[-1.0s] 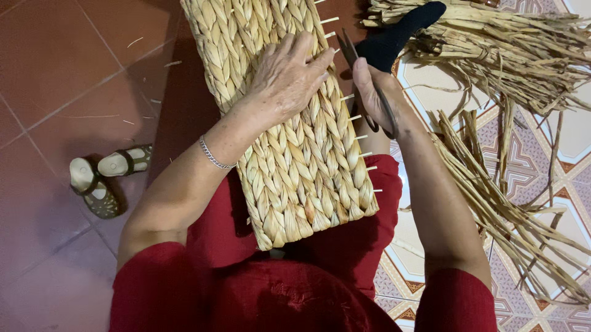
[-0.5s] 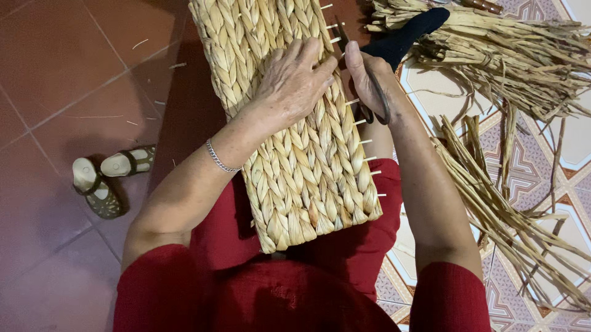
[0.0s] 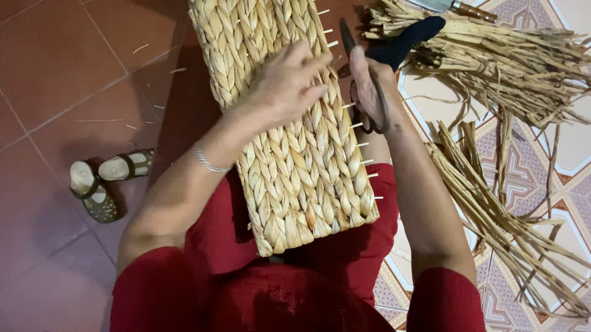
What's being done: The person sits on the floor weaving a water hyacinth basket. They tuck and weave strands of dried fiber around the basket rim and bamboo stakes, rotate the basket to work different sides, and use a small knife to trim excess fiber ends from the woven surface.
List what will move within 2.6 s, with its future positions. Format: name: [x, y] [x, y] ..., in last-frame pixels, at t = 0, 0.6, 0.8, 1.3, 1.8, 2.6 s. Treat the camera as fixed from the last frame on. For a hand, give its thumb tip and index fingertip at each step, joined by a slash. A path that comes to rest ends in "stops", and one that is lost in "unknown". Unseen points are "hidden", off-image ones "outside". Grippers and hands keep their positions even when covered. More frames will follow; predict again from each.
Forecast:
woven water hyacinth basket panel: [284, 120] [291, 113] [284, 112] [287, 130] [309, 153] [311, 152]
dark metal scissors: [362, 76] [363, 82] [373, 97] [373, 165] [390, 177] [391, 172]
left hand: [320, 85]/[322, 56] outside unknown
right hand: [352, 55]/[348, 78] [335, 96]/[344, 90] [342, 111]/[352, 101] [352, 168]/[358, 149] [387, 178]/[388, 150] [385, 176]/[381, 146]

